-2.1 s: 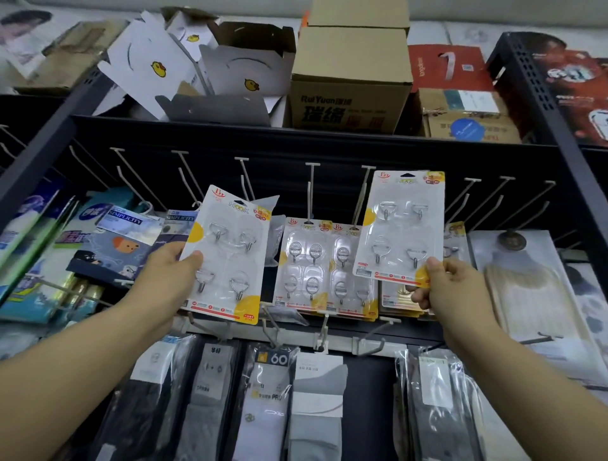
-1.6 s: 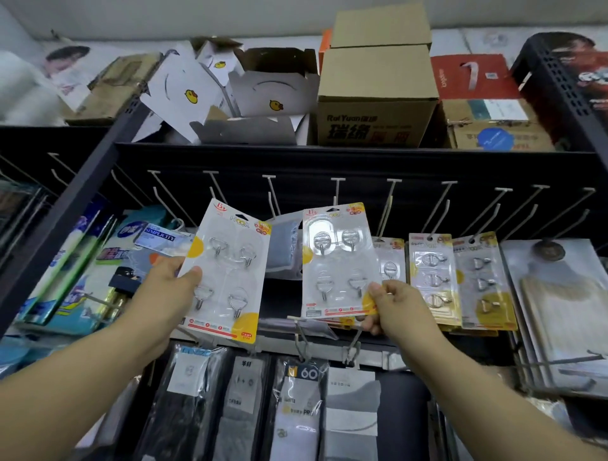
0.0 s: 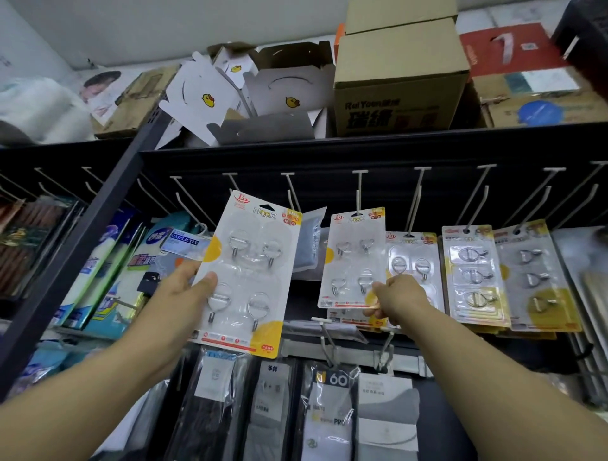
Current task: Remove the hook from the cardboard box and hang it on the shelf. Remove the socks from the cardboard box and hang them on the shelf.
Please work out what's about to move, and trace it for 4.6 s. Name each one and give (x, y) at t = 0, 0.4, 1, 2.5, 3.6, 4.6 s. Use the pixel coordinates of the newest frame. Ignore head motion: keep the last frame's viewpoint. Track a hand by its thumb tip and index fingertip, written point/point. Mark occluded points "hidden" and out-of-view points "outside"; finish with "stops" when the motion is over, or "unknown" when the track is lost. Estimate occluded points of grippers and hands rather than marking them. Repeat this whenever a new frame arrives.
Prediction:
white and yellow pack of four hooks: (353, 258) (359, 262) (382, 258) (382, 258) hidden hidden
white and yellow pack of four hooks: (247, 273) (248, 282) (323, 270) (354, 245) (360, 279) (360, 279)
left hand: (216, 275)/(227, 268) (220, 282)/(232, 280) (286, 287)/(293, 297) (239, 309)/(242, 316) (269, 367)/(272, 377) unknown
right hand: (375, 282)/(381, 298) (377, 291)/(390, 280) (363, 317)/(355, 332) (383, 270)/(375, 271) (410, 300)/(409, 291) unknown

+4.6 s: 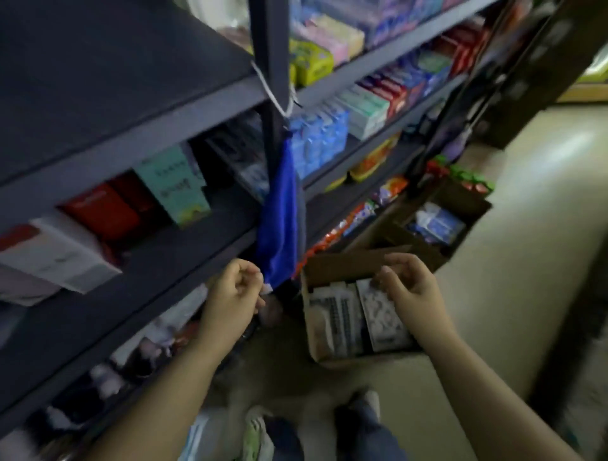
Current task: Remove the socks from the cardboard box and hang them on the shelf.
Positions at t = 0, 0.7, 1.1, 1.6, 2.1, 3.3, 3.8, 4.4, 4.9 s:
pack of light gray socks: hidden (327, 322) (327, 322) (319, 325) (340, 319) (304, 248) hidden hidden hidden
pack of cream socks: hidden hidden hidden hidden hidden (251, 286) outside hidden hidden
left hand: (258, 275)/(261, 277) (343, 323)/(347, 321) (322, 323)/(325, 321) (323, 320)/(322, 315) (322, 321)/(322, 316) (335, 324)/(248, 272) unknown
right hand: (379, 268)/(381, 261) (397, 323)/(397, 320) (336, 335)/(339, 328) (317, 337)/(326, 330) (339, 324)/(342, 321) (338, 290)/(292, 243) unknown

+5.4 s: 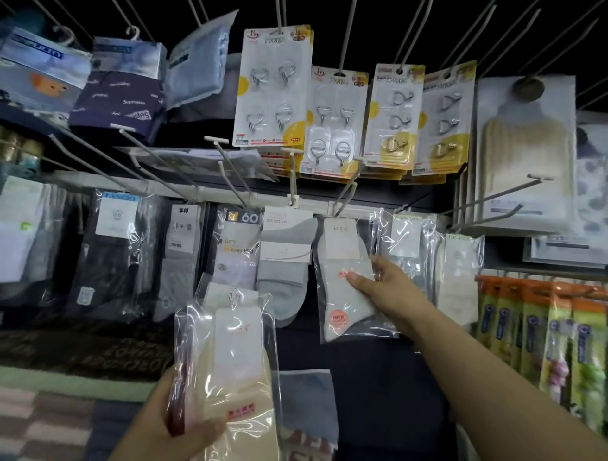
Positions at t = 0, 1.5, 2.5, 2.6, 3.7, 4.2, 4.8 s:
pack of light gray socks: (349, 278) (329, 252) hidden hidden hidden hidden hidden
pack of cream socks: (237, 390) (310, 381) (330, 279) (330, 279) hidden hidden hidden
pack of pink socks: (193, 375) (234, 407) (234, 385) (240, 386) (344, 281) (336, 278) (335, 275)
pack of red socks: (179, 377) (203, 393) (189, 354) (197, 355) (211, 359) (218, 355) (227, 350)
left hand: (225, 451)/(207, 343) (246, 446)/(230, 379) (227, 387)/(218, 343) (232, 390)/(224, 350) (209, 377)/(202, 345) unknown
right hand: (346, 276)/(354, 262) (322, 267)/(319, 278) (359, 215)/(355, 204) (353, 234)/(350, 228) (359, 204)/(361, 209) (347, 207)/(342, 203) (335, 223)/(340, 202)

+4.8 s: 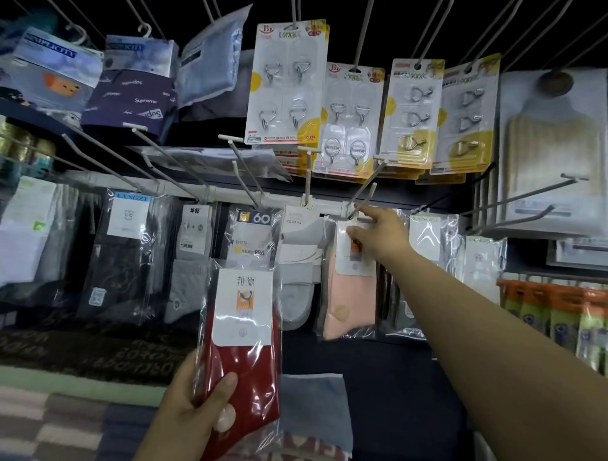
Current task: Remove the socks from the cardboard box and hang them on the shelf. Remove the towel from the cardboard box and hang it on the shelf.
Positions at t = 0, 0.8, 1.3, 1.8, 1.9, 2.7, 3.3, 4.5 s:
pack of pink socks: (350, 278) (355, 245) hidden hidden hidden hidden hidden hidden
pack of red socks: (240, 356) (321, 358) (352, 276) (348, 282) (346, 280) hidden hidden hidden
left hand: (235, 381)/(233, 345) (316, 404)/(293, 361) (245, 402)/(255, 382) (232, 398)/(240, 389) (229, 400)/(237, 393) outside unknown
right hand: (349, 224)/(355, 203) (338, 263)/(335, 271) (362, 199)/(367, 198) (362, 206)/(358, 205) (362, 211)/(357, 204) outside unknown

